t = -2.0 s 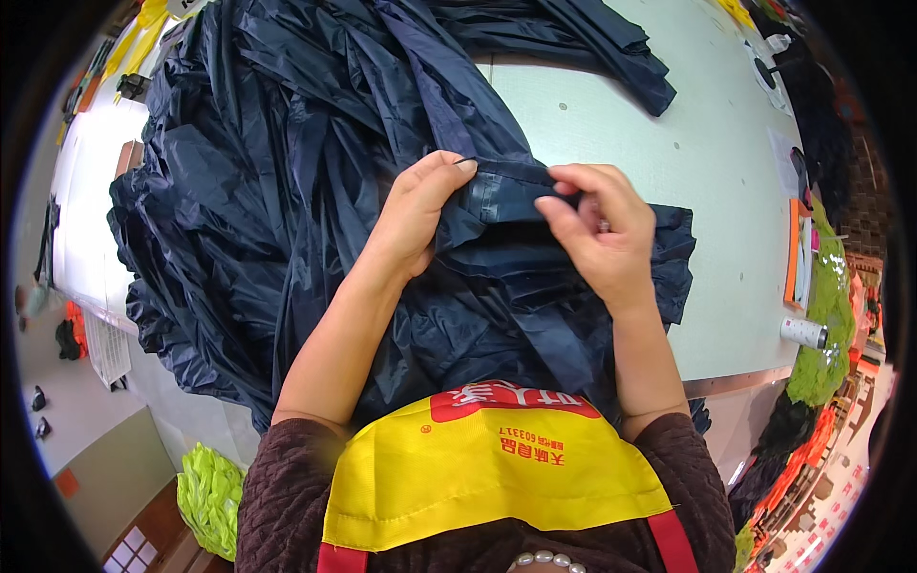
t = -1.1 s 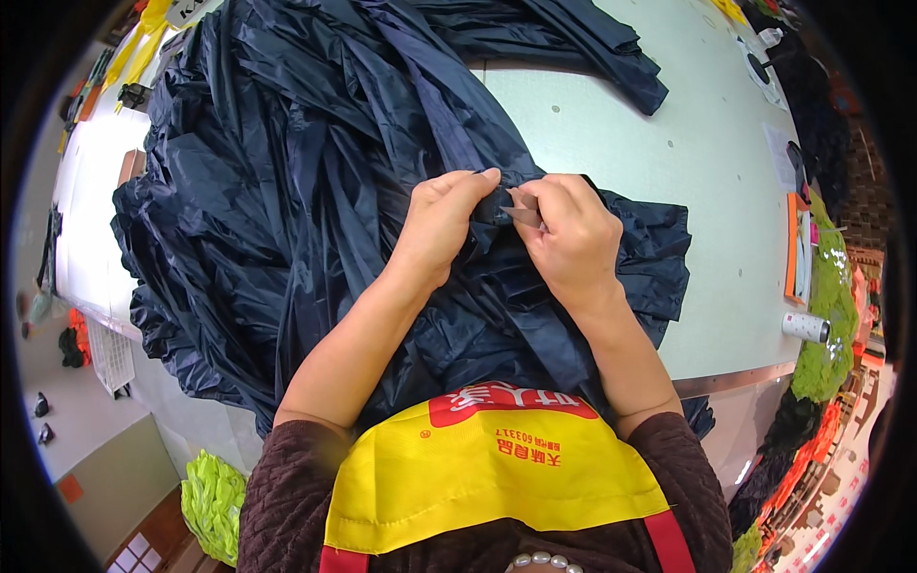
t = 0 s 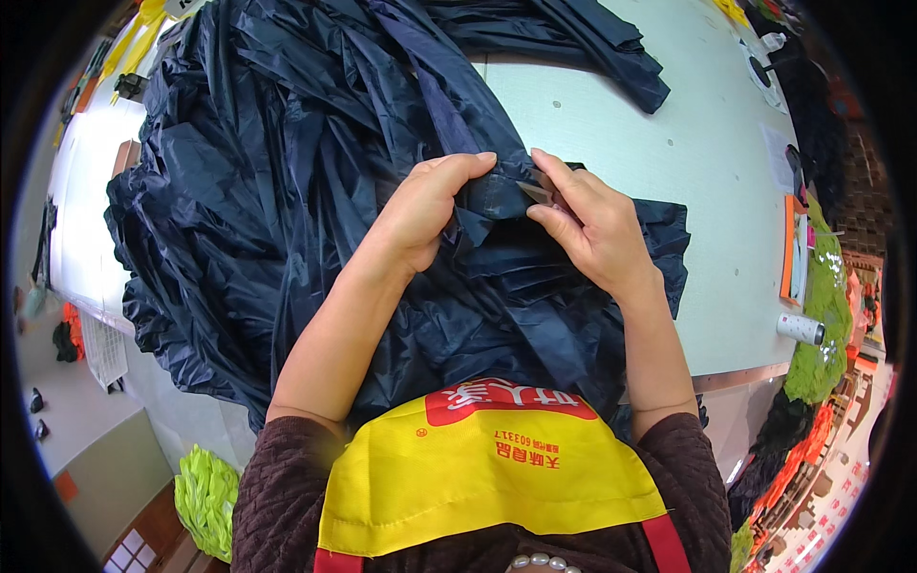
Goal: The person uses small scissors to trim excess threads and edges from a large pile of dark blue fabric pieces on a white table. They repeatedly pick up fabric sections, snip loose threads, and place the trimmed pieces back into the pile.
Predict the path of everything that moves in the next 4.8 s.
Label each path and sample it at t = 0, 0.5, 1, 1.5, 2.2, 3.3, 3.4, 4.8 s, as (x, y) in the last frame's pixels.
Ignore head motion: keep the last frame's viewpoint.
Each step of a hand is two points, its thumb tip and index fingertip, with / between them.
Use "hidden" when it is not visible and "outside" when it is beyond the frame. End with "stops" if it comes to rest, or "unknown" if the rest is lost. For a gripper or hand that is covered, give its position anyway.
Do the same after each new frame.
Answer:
small thread snips: (542, 192) (534, 191) (531, 189) (623, 202) (596, 206) (585, 212) (580, 209) (656, 151)
dark blue fabric piece: (480, 143) (479, 147) (481, 148) (493, 145) (510, 136) (518, 141) (518, 142) (523, 135)
left hand: (482, 153)/(504, 172) (489, 157)/(510, 174) (491, 158)/(509, 175) (487, 155)/(505, 170) (530, 160)/(535, 169) (544, 159)/(548, 175) stops
right hand: (535, 214)/(539, 152) (531, 214)/(538, 156) (533, 212)/(534, 158) (577, 192)/(587, 165) (559, 198)/(577, 166) (581, 235)/(592, 203) (574, 231)/(589, 198) (637, 159)/(633, 149)

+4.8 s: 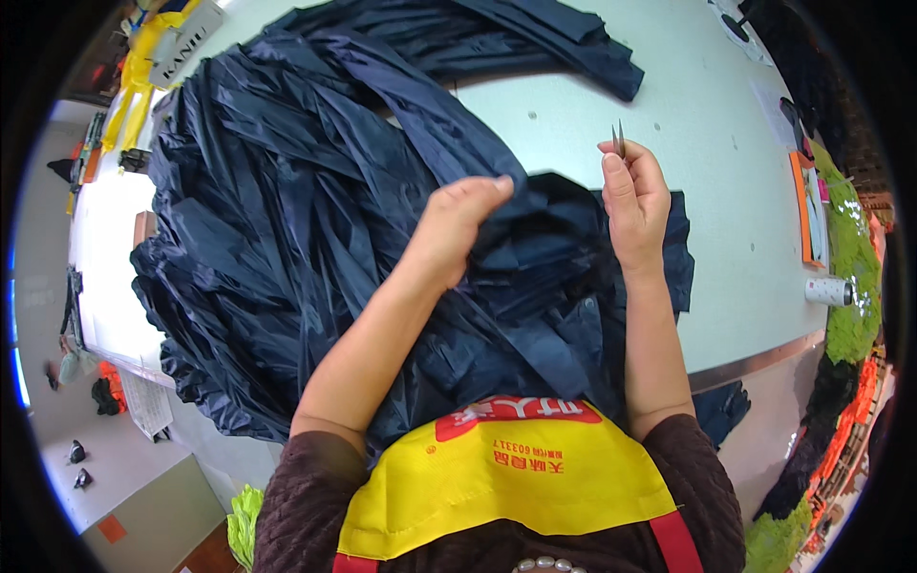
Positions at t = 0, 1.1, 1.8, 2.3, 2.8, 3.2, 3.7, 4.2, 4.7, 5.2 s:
small thread snips: (619, 146) (559, 352) (562, 254) (594, 175) (426, 285) (444, 278) (474, 269) (629, 191) (620, 191) (608, 192)
dark blue fabric piece: (480, 165) (478, 164) (472, 166) (448, 194) (384, 235) (381, 252) (381, 252) hidden hidden hidden
dark blue fabric piece: hidden hidden hidden (484, 39) (482, 55) (506, 145) (553, 181) (550, 173) (514, 186) (495, 201)
dark blue fabric piece: hidden hidden hidden hidden hidden (530, 101) (537, 128) stops
left hand: (507, 186)/(514, 200) (482, 178)/(496, 191) (484, 178)/(494, 192) (506, 299)/(486, 298) (433, 110)/(436, 74) (376, 165)/(401, 149) (489, 196)/(506, 174) (468, 188)/(467, 180) (444, 202)/(448, 191) (417, 221)/(409, 189)
right hand: (599, 159)/(596, 149) (521, 371)/(539, 347) (516, 264)/(527, 258) (570, 187)/(557, 154) (417, 292)/(408, 269) (438, 283)/(426, 272) (470, 272)/(461, 262) (605, 186)/(589, 195) (554, 202)/(565, 204) (563, 189)/(563, 198)

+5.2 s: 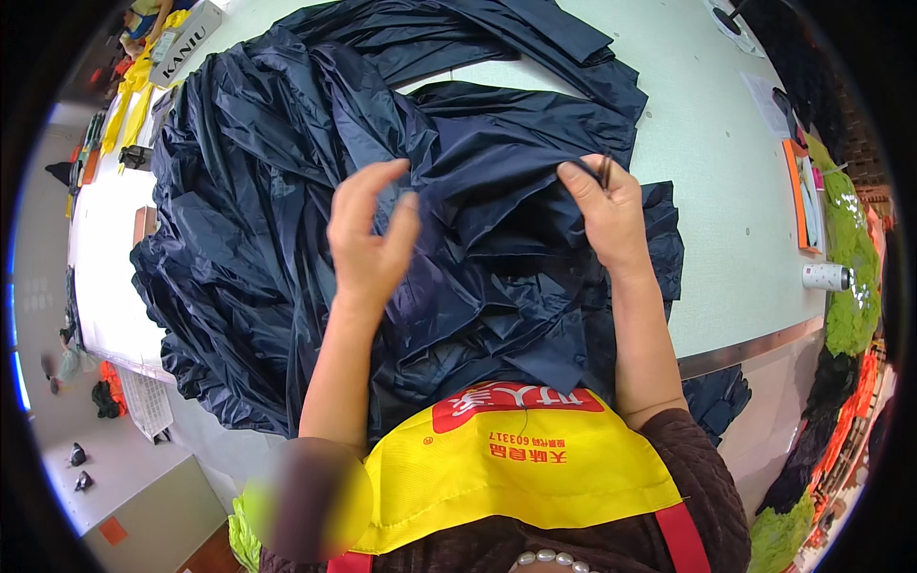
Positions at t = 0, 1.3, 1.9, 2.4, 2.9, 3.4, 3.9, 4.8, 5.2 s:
small thread snips: (605, 173) (582, 189) (529, 225) (521, 258) (557, 247) (503, 213) (489, 222) (609, 160) (635, 148)
dark blue fabric piece: (494, 179) (486, 215) (472, 209) (481, 215) (480, 218) (472, 227) (468, 231) (507, 215) hidden
dark blue fabric piece: (523, 112) (523, 112) (523, 112) (523, 112) (523, 112) (523, 112) (523, 112) (562, 132) (536, 137)
left hand: (418, 203)/(410, 171) (457, 218)/(472, 216) (452, 204)/(473, 209) (460, 198)/(478, 213) (452, 203)/(475, 213) (455, 205)/(471, 218) (455, 207)/(473, 219) (553, 168)/(555, 142) (519, 211)/(527, 190)
right hand: (560, 171)/(560, 180) (545, 211)/(545, 205) (492, 221)/(500, 183) (498, 223)/(503, 216) (527, 280)/(546, 260) (518, 226)/(504, 189) (502, 237)/(490, 200) outside/(581, 551) (614, 155)/(629, 158)

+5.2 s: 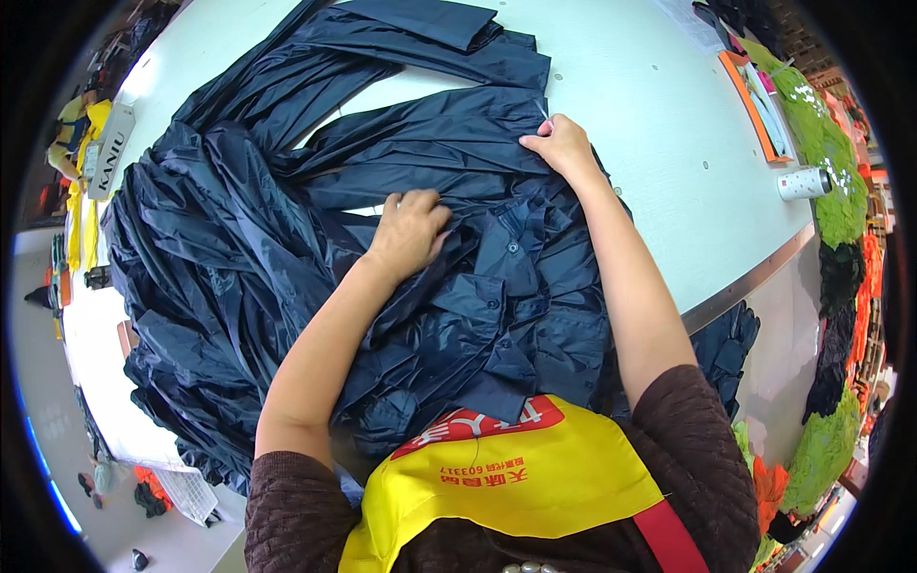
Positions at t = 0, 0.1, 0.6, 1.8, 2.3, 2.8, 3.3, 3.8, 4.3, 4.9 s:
small thread snips: (546, 120) (538, 97) (475, 203) (426, 260) (433, 226) (453, 222) (472, 202) (464, 268) (431, 323) (465, 152)
dark blue fabric piece: (444, 143) (442, 140) (412, 192) (380, 222) (398, 241) (415, 252) (421, 256) (401, 291) (395, 340) hidden
dark blue fabric piece: hidden hidden hidden (410, 190) (410, 190) (410, 190) (410, 190) (410, 190) (424, 171) (407, 197)
left hand: (442, 232)/(442, 208) (429, 252)/(429, 245) (417, 271)/(393, 212) (387, 271)/(391, 262) (383, 258)/(393, 252) (374, 259)/(395, 253) (377, 257)/(396, 258) (421, 347)/(420, 340) (449, 179)/(450, 151) (417, 223)/(413, 180)
right hand: (525, 136)/(544, 132) (522, 121)/(537, 118) (424, 235)/(442, 167) (416, 277)/(416, 259) (428, 259)/(435, 250) (441, 254)/(443, 253) (443, 242)/(440, 228) (437, 285)/(442, 283) (420, 328)/(419, 322) (437, 174)/(433, 172)

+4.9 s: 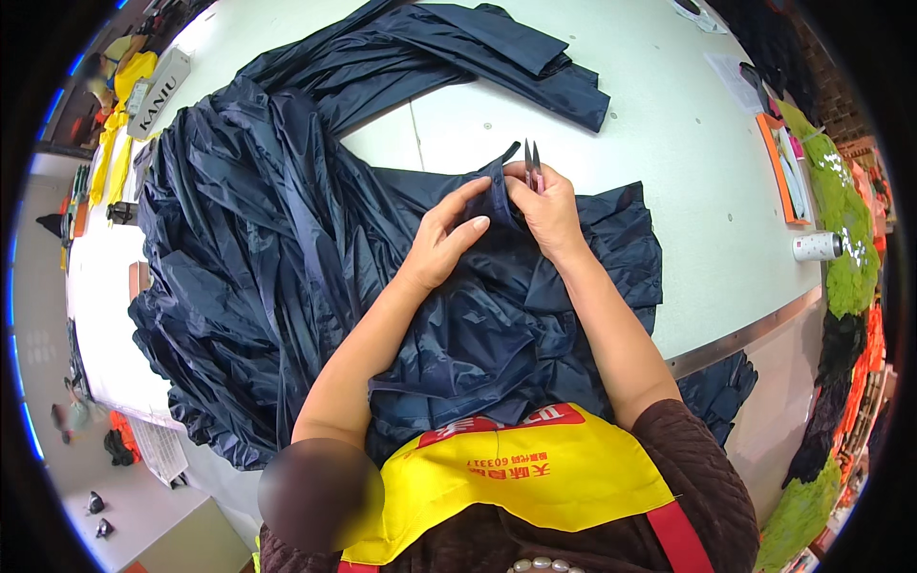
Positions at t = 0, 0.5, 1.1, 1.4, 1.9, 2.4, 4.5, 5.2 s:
small thread snips: (533, 166) (585, 178) (597, 158) (591, 152) (563, 206) (483, 235) (441, 249) (525, 177)
dark blue fabric piece: (480, 193) (471, 205) (470, 232) (472, 229) (466, 236) (448, 246) (399, 300) (433, 296)
dark blue fabric piece: hidden hidden hidden hidden hidden hidden (395, 74) (430, 141)
left hand: (480, 220)/(480, 182) (408, 204)/(419, 203) (400, 222)/(417, 234) (412, 228)/(420, 234) (434, 224)/(451, 228) (442, 224)/(459, 225) (433, 148)/(427, 137) (403, 183)/(403, 175)
right hand: (506, 181)/(501, 178) (554, 178)/(550, 174) (563, 161)/(560, 156) (560, 163)/(557, 158) (519, 209)/(530, 179) (477, 241)/(477, 224) (430, 258)/(430, 261) (503, 186)/(497, 181)

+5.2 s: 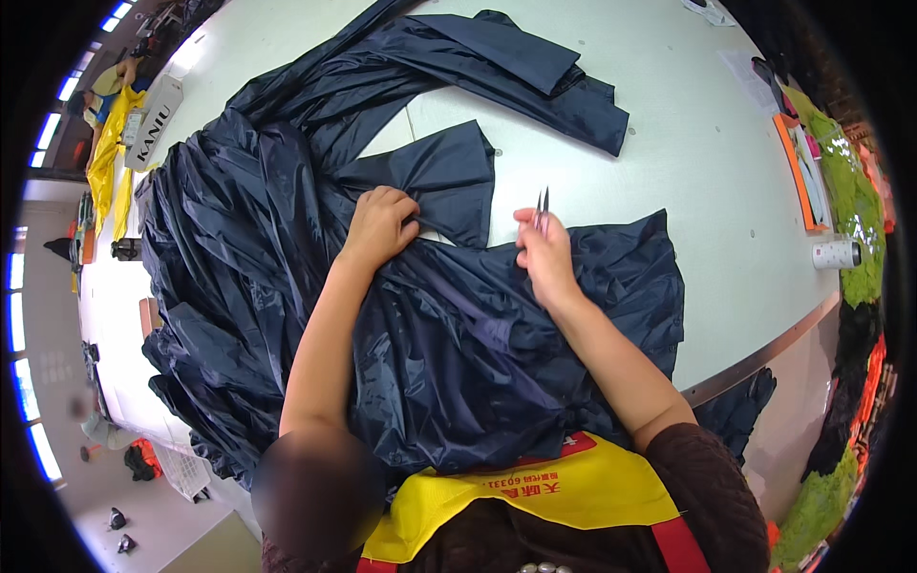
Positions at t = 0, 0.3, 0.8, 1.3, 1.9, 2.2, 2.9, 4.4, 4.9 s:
small thread snips: (542, 211) (522, 151) (470, 154) (484, 196) (482, 187) (489, 191) (480, 290) (460, 259) (443, 266)
dark blue fabric piece: (437, 179) (433, 179) (431, 183) (395, 283) (398, 288) (400, 287) (393, 300) (402, 309) (400, 309)
left hand: (411, 221)/(410, 211) (416, 221)/(415, 212) (454, 198)/(391, 122) (318, 268)/(329, 263) (366, 308)/(346, 247) (374, 285)/(381, 269) (387, 275)/(408, 275) (401, 271)/(411, 263) (401, 270)/(416, 265)
right hand: (519, 222)/(512, 215) (513, 165)/(513, 158) (464, 177)/(459, 165) (457, 231)/(454, 225) (465, 206)/(456, 212) (471, 205)/(477, 192) (435, 299)/(440, 289) (472, 272)/(454, 233) (458, 275)/(435, 242)

